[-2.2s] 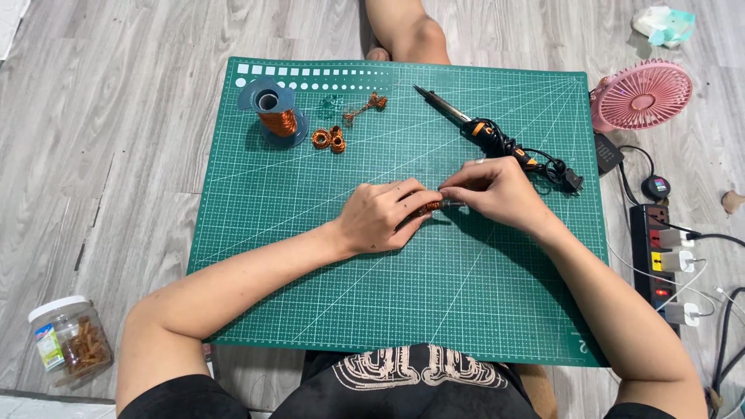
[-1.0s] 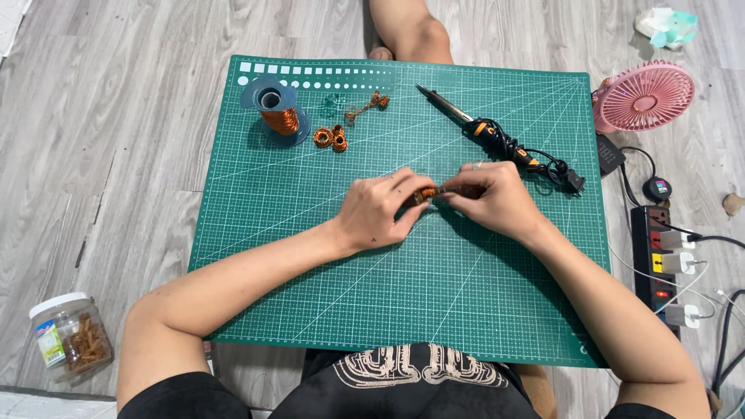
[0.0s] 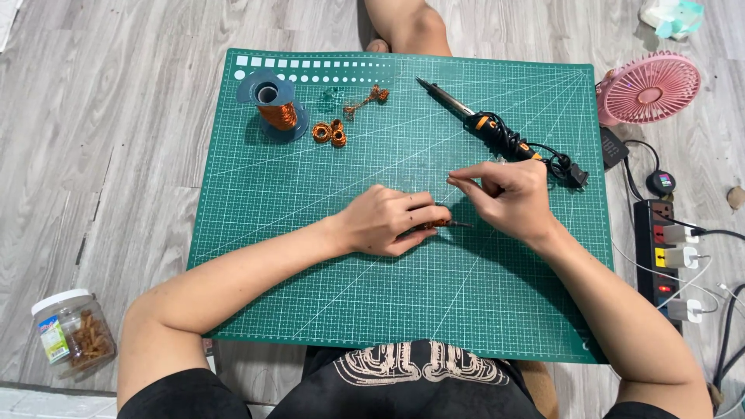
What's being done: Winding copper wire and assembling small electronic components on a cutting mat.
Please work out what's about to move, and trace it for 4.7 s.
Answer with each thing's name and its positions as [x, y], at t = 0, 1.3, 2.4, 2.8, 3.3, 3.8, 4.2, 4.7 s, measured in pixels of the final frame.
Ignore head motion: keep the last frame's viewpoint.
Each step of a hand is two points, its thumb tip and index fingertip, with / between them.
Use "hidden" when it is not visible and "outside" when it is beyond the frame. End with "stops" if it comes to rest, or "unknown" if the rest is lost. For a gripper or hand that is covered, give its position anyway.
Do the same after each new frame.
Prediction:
dark screwdriver wrapped with copper wire: [432, 225] [428, 204] [426, 204] [433, 207] [417, 185] [426, 205] [430, 206] [424, 201]
left hand: [433, 234]/[447, 218] [430, 211]/[434, 195] [429, 211]/[433, 191] [434, 213]/[440, 196] [420, 193]/[423, 174] [424, 211]/[431, 193] [432, 214]/[439, 196] [429, 208]/[432, 190]
right hand: [456, 180]/[455, 173] [449, 193]/[448, 186] [448, 194]/[447, 184] [450, 189]/[446, 182] [443, 206]/[435, 196] [447, 191]/[447, 184] [448, 188]/[445, 179] [448, 201]/[439, 190]

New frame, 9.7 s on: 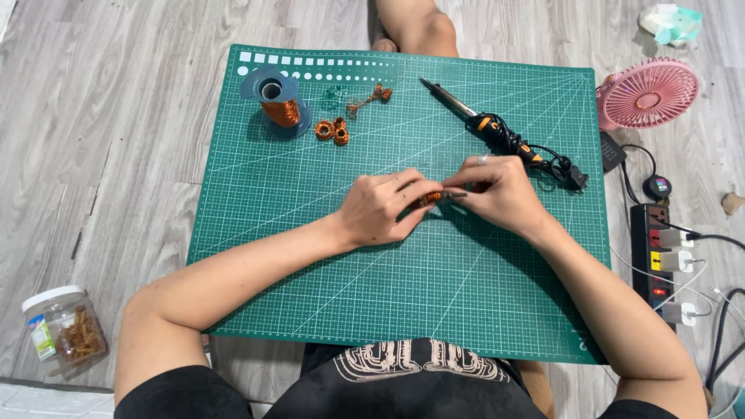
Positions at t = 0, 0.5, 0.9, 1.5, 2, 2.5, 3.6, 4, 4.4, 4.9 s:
dark screwdriver wrapped with copper wire: [428, 199] [426, 197] [428, 204] [418, 182] [425, 206] [432, 206] [429, 202] [424, 195] [424, 196] [428, 204]
left hand: [430, 207]/[437, 187] [428, 205]/[433, 186] [430, 212]/[447, 180] [423, 191]/[426, 172] [426, 212]/[435, 192] [431, 213]/[443, 192] [428, 209]/[437, 189] [430, 203]/[433, 186] [425, 205]/[430, 183] [431, 213]/[443, 189]
right hand: [447, 195]/[445, 183] [450, 193]/[447, 185] [454, 181]/[454, 173] [444, 211]/[436, 203] [451, 202]/[442, 196] [453, 184]/[451, 178] [452, 184]/[450, 177] [448, 197]/[444, 188] [452, 192]/[445, 186] [452, 182]/[449, 175]

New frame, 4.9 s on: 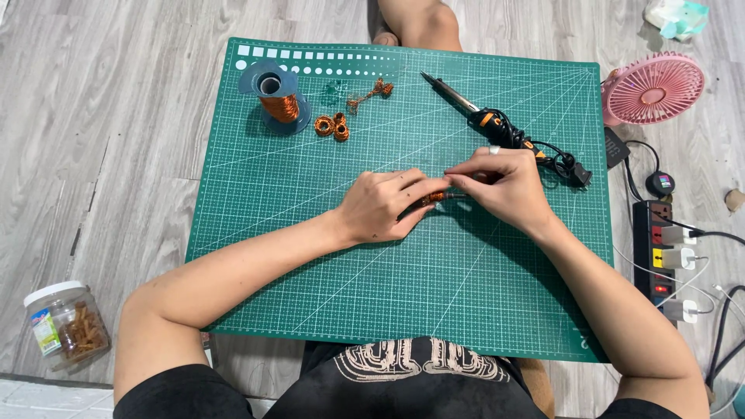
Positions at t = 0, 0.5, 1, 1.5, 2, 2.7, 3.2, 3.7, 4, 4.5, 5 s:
dark screwdriver wrapped with copper wire: [430, 199] [422, 183] [432, 199] [426, 196] [433, 201] [422, 186] [433, 203] [424, 191] [430, 201] [421, 182] [428, 200]
left hand: [432, 209]/[445, 184] [428, 192]/[430, 171] [433, 209]/[448, 184] [432, 200]/[436, 182] [435, 210]/[453, 183] [428, 195]/[430, 173] [435, 212]/[444, 191] [427, 199]/[431, 178] [431, 208]/[437, 191] [424, 194]/[429, 171] [433, 207]/[440, 184]
right hand: [454, 177]/[451, 170] [444, 192]/[442, 184] [456, 177]/[454, 170] [450, 195]/[444, 186] [455, 184]/[450, 177] [448, 201]/[439, 195] [453, 179]/[452, 172] [447, 199]/[441, 195] [453, 176]/[452, 169] [444, 208]/[440, 198] [452, 177]/[449, 169]

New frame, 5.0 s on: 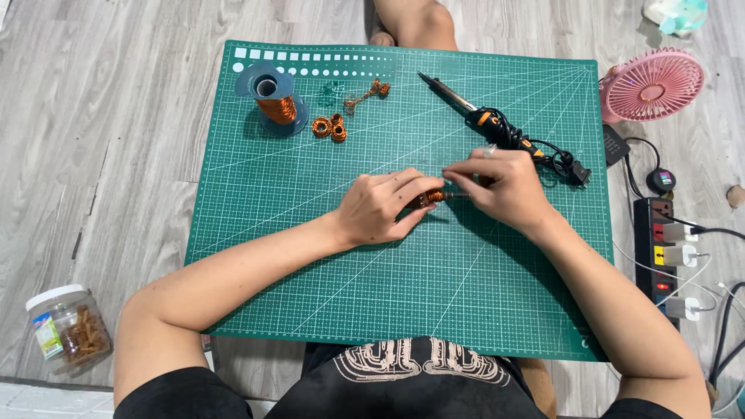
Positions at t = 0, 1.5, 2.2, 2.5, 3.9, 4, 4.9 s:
dark screwdriver wrapped with copper wire: [427, 199] [430, 204] [430, 196] [435, 199] [435, 200] [430, 195] [419, 167]
small copper toroid coil: hidden hidden hidden hidden [467, 174] [465, 174] [443, 179]
left hand: [432, 206]/[439, 183] [421, 213]/[432, 192] [427, 205]/[437, 177] [432, 210]/[437, 181] [437, 212]/[447, 186] [436, 210]/[442, 180] [426, 182]/[436, 164]
right hand: [451, 176]/[448, 168] [450, 179]/[452, 172] [453, 189]/[448, 181] [458, 173]/[458, 169] [460, 186]/[450, 164] [466, 184]/[449, 160] [452, 180]/[444, 173]

